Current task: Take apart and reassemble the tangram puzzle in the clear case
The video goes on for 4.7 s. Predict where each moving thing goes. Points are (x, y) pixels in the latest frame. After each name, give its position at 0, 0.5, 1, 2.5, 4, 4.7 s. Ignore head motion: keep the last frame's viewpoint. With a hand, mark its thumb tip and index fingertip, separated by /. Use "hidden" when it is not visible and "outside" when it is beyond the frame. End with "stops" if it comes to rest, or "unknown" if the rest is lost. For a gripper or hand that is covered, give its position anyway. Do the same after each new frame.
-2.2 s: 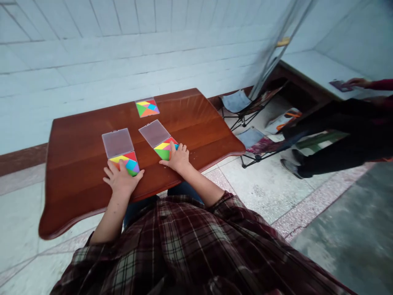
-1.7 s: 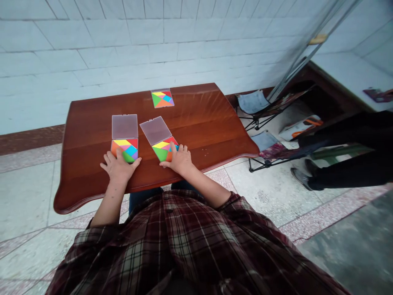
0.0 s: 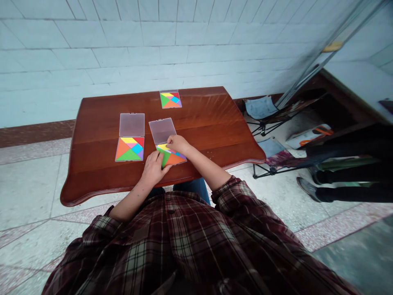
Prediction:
yellow parallelogram piece: (163, 147) (176, 136) (189, 135) hidden hidden (183, 139)
small pink triangle piece: (173, 150) (173, 150) (173, 150) (173, 150) (178, 140) hidden
right hand: (168, 146)/(168, 146) (178, 137)/(177, 138) (189, 138)/(189, 136) (177, 144)/(177, 143) (173, 141)/(174, 142) (184, 140)/(182, 140)

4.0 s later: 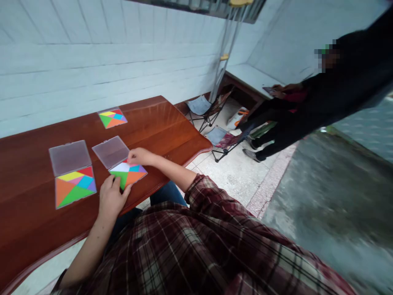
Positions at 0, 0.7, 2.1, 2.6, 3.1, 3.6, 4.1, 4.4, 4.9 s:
clear plastic hinged case: (119, 161) (123, 165) (122, 165) (123, 164) (126, 164) stops
large green triangle piece: (121, 177) (121, 177) (146, 157) (145, 163) stops
large orange triangle piece: (133, 178) (133, 178) (133, 178) (129, 184) (127, 186) (142, 156) (128, 164) stops
blue square piece: (134, 169) (134, 169) (134, 169) (134, 169) (134, 169) (134, 169) (135, 173) (136, 172) (134, 159)
small pink triangle piece: (131, 161) hidden hidden (152, 152) (152, 152) hidden hidden hidden hidden
right hand: (129, 162)/(131, 163) (142, 157)/(140, 157) (151, 149)/(151, 151) (140, 179)/(130, 176) (138, 181)/(134, 177) (151, 146)/(153, 147) (143, 172)/(132, 174) (144, 170)/(132, 172) (137, 157)/(137, 156)

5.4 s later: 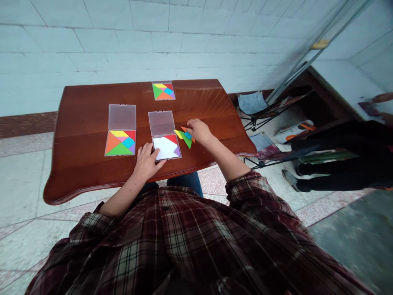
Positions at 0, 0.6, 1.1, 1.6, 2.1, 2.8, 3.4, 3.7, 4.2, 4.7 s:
red triangle piece: (173, 138) (169, 138) (165, 140) (160, 138) (158, 138) (194, 127) stops
small purple triangle piece: (177, 151) (177, 151) (177, 151) (177, 151) (177, 151) (177, 151) (177, 153) (177, 151) (177, 147) (207, 134)
right hand: (187, 131)/(186, 127) (171, 141)/(173, 139) (171, 143)/(171, 142) (169, 142)/(168, 136) (161, 142)/(161, 139) (197, 130)/(199, 126) (178, 154)/(172, 148) (180, 155)/(175, 152) (176, 145)/(177, 143) (210, 132)/(209, 133)

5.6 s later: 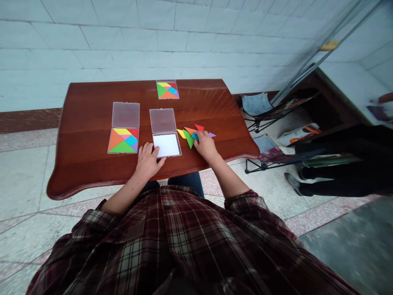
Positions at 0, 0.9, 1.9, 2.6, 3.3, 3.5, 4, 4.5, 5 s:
large green triangle piece: (189, 139) (189, 139) (189, 139) (189, 133) (164, 144) (160, 144) stops
large orange triangle piece: (191, 131) (191, 131) (201, 127) stops
blue square piece: (195, 136) (203, 139) stops
right hand: (197, 140)/(195, 134) (203, 140)/(202, 138) (200, 129)/(201, 124) (184, 141)/(190, 132) (166, 141)/(164, 139) (163, 140)/(161, 137) (165, 144)/(162, 139) (164, 146)/(159, 141) (182, 136)/(184, 134)

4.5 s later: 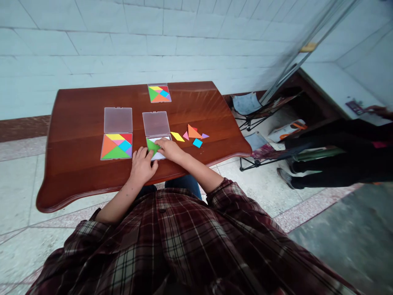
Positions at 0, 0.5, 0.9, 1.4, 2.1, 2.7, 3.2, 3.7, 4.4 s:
yellow parallelogram piece: (177, 137) (175, 135) (179, 134) (159, 143) (156, 142) (155, 140) stops
right hand: (159, 150)/(154, 145) (176, 139)/(178, 136) (183, 135)/(180, 136) (164, 140)/(161, 142) (162, 141)/(161, 141) (162, 141)/(160, 138) (163, 139)/(159, 136) (201, 134)/(198, 130) (194, 142)/(198, 139)

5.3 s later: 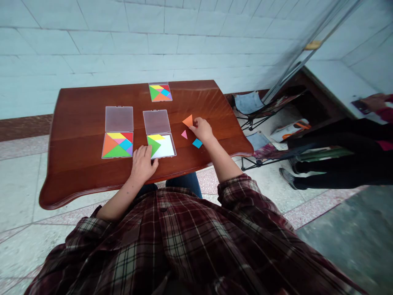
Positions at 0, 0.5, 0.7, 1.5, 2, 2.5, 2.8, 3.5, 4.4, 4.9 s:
large orange triangle piece: (188, 121) (185, 115) (185, 110) hidden hidden (192, 122) (169, 144) (166, 151) (161, 152) (162, 152)
right hand: (190, 127)/(194, 123) (189, 123)/(189, 118) (189, 122)/(189, 119) (180, 108)/(191, 106) (188, 114)/(188, 110) (194, 118)/(193, 117) (171, 145)/(169, 142) (166, 146)/(163, 150) (169, 153)/(165, 153) (195, 131)/(195, 127)

